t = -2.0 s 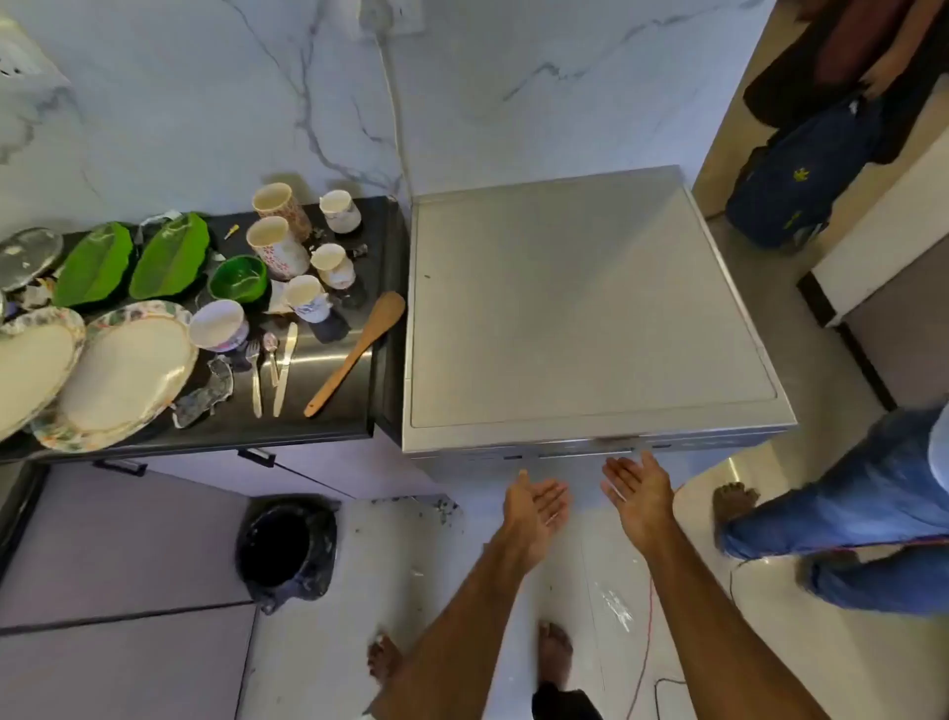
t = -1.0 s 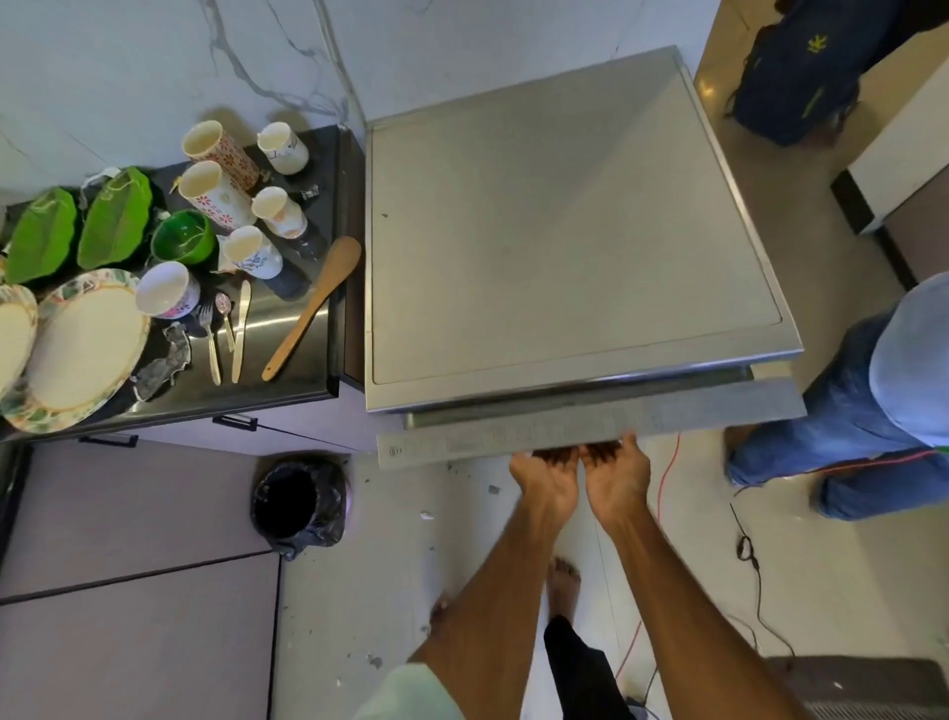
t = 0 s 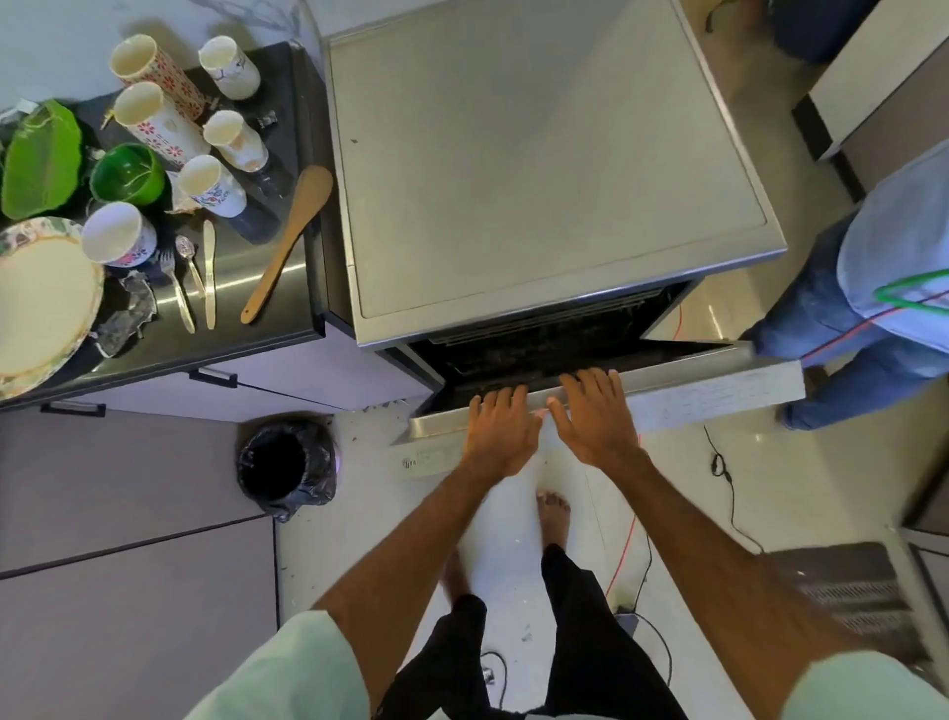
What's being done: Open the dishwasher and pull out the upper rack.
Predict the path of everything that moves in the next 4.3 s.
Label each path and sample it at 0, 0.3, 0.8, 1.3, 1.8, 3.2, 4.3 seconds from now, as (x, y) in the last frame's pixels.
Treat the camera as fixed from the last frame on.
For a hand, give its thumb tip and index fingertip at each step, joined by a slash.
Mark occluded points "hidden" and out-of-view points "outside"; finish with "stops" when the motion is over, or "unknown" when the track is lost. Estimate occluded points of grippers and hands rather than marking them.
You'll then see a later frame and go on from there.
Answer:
stainless steel dishwasher door: (593, 392) (587, 454) (584, 487) (574, 481) (565, 466) (550, 477) (550, 477)
grey wire upper dishwasher rack: (541, 324) (541, 324) (541, 324) (541, 324) (541, 324) (541, 324) (542, 379)
left hand: (538, 410)/(519, 394) (539, 513)/(538, 482) (527, 615)/(553, 585) (522, 619)/(537, 592) (526, 616)/(531, 591) (476, 380)/(469, 320) (491, 484)/(497, 487)
right hand: (556, 398)/(570, 387) (549, 495)/(579, 489) (555, 583)/(588, 567) (567, 596)/(582, 573) (570, 591)/(579, 566) (501, 369)/(506, 314) (535, 481)/(540, 479)

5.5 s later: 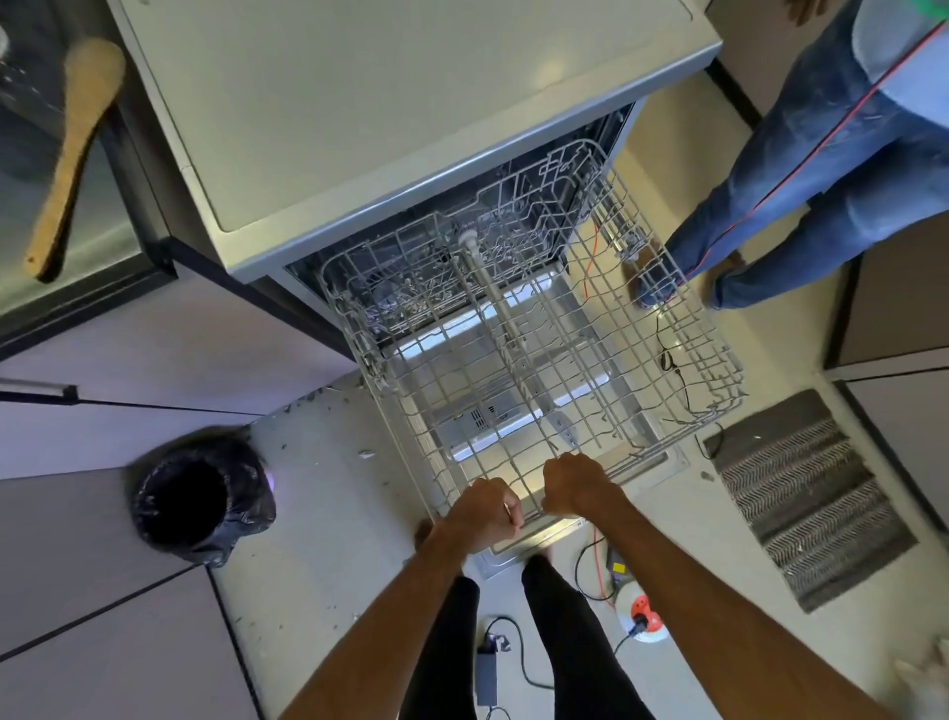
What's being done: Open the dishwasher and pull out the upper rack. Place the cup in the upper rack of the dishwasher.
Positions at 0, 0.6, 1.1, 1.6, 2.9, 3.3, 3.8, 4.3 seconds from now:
grey wire upper dishwasher rack: (526, 341) (533, 363) stops
small white patterned teacup: outside outside outside outside outside outside outside (20, 58)
left hand: (510, 529)/(516, 527) (472, 535)/(487, 525) (176, 492)/(195, 512) outside outside outside outside outside
right hand: (544, 498)/(554, 474) (531, 514)/(527, 500) (273, 357)/(283, 395) outside outside outside outside outside

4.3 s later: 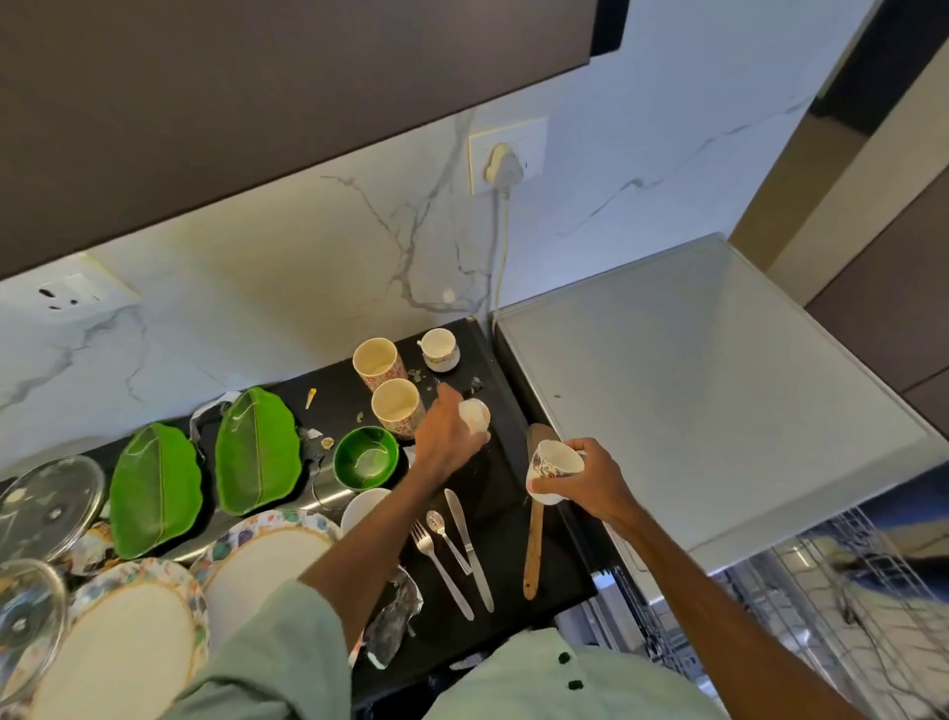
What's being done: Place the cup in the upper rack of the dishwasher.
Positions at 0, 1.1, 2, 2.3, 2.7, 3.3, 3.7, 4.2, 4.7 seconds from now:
small white patterned teacup: (553, 471) (846, 703) (767, 630) (762, 623) (760, 617) (717, 575) (711, 562) (722, 567) (710, 558)
small white stained teacup: (473, 417) (776, 656) (716, 562) (703, 548) (699, 542) (697, 548) hidden hidden hidden
left hand: (489, 438)/(458, 399) (810, 702)/(777, 620) (737, 581)/(714, 548) (715, 564)/(697, 533) (698, 554)/(702, 524) (689, 570)/(689, 544) (684, 563)/(683, 546) (699, 595)/(704, 561) (696, 584)/(701, 557)
right hand: (532, 482)/(559, 444) (830, 679)/(845, 683) (747, 619)/(762, 622) (743, 615)/(757, 617) (737, 611)/(755, 609) (703, 591)/(724, 559) (690, 575)/(719, 553) (706, 606)/(727, 590) (695, 577)/(713, 548)

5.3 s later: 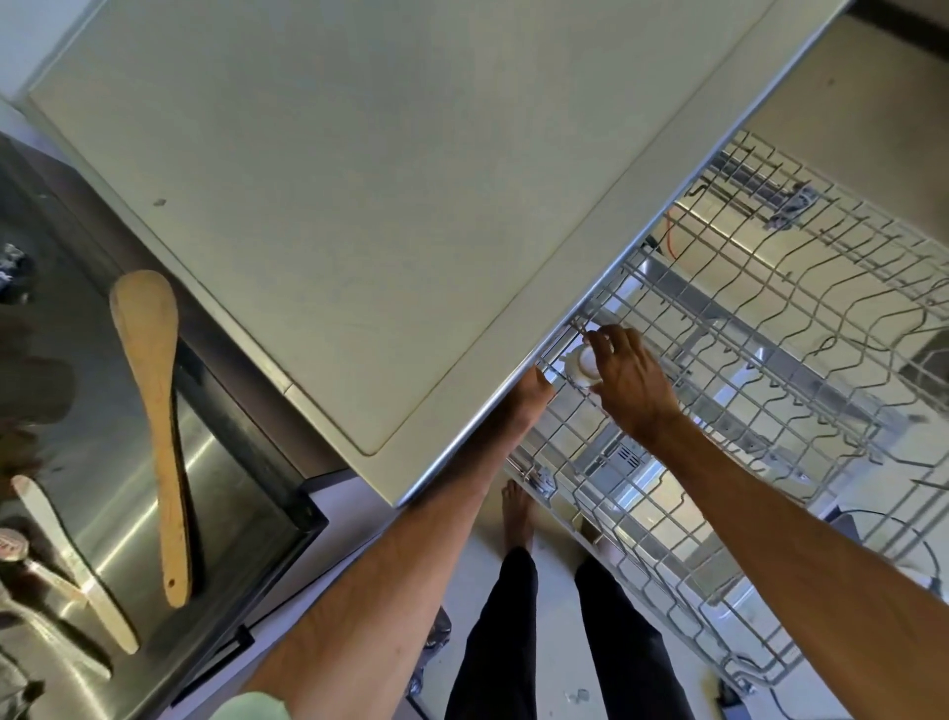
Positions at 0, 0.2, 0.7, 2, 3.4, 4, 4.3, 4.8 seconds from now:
small white teacup with dark motif: outside outside outside outside outside outside (61, 252) (801, 321)
tall mug with red flowers: hidden hidden hidden outside outside outside outside (621, 360)
left hand: (535, 370)/(545, 385) (534, 377)/(533, 374) (539, 400)/(542, 358) outside outside outside outside (662, 351)/(613, 280)
right hand: (604, 400)/(597, 336) (601, 402)/(594, 337) (604, 408)/(613, 343) outside outside outside outside/(3, 165) (729, 337)/(919, 260)

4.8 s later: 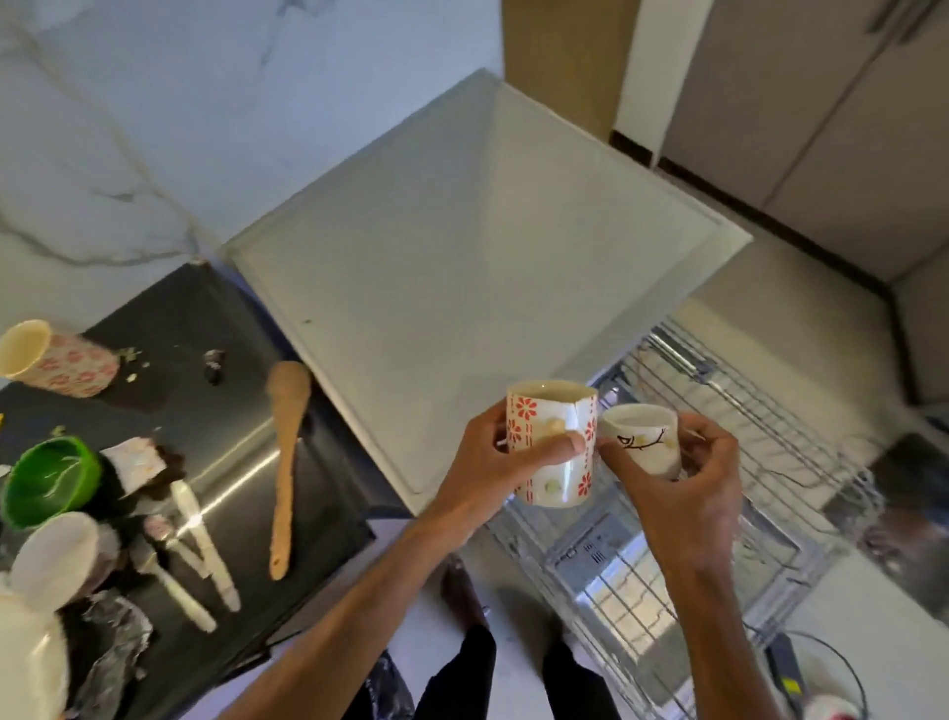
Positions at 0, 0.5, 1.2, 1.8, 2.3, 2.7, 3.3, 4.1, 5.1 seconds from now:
small white teacup with dark motif: (641, 441) (662, 514) (593, 500) stops
tall mug with red flowers: (552, 442) (613, 508) (548, 493) (560, 486) (639, 463) (617, 421) (586, 419) stops
left hand: (573, 444)/(559, 412) (639, 510)/(617, 511) (571, 491)/(545, 493) (586, 482)/(559, 484) (648, 458)/(641, 464) (573, 456)/(560, 439) (561, 455)/(557, 445) (574, 464)/(560, 437) (565, 468)/(558, 432)
right hand: (604, 443)/(679, 421) (633, 515)/(670, 495) (579, 514)/(608, 479) (594, 484)/(610, 477) (653, 464)/(637, 459) (599, 442)/(630, 394) (592, 443)/(585, 390) (591, 448)/(594, 386) (600, 463)/(615, 425)

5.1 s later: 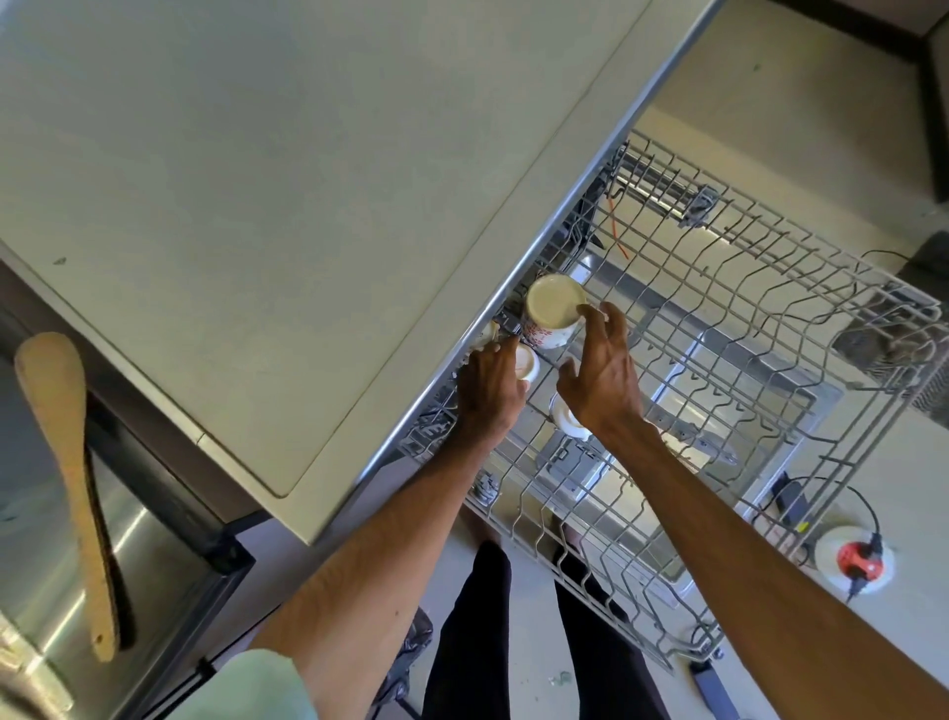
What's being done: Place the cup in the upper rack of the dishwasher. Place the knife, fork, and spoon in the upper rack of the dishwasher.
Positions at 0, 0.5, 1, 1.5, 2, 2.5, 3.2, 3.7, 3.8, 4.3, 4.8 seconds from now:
steel table knife: (30, 665) (30, 665) (30, 665) (30, 665) (30, 665) outside (12, 587) (33, 579) (29, 581) (7, 604) (15, 588)
left hand: (528, 381)/(512, 335) (533, 439)/(533, 398) (141, 579)/(133, 513) outside outside outside outside outside outside outside outside
right hand: (571, 367)/(584, 311) (591, 397)/(577, 369) (289, 443)/(230, 420) outside outside outside outside outside outside outside outside

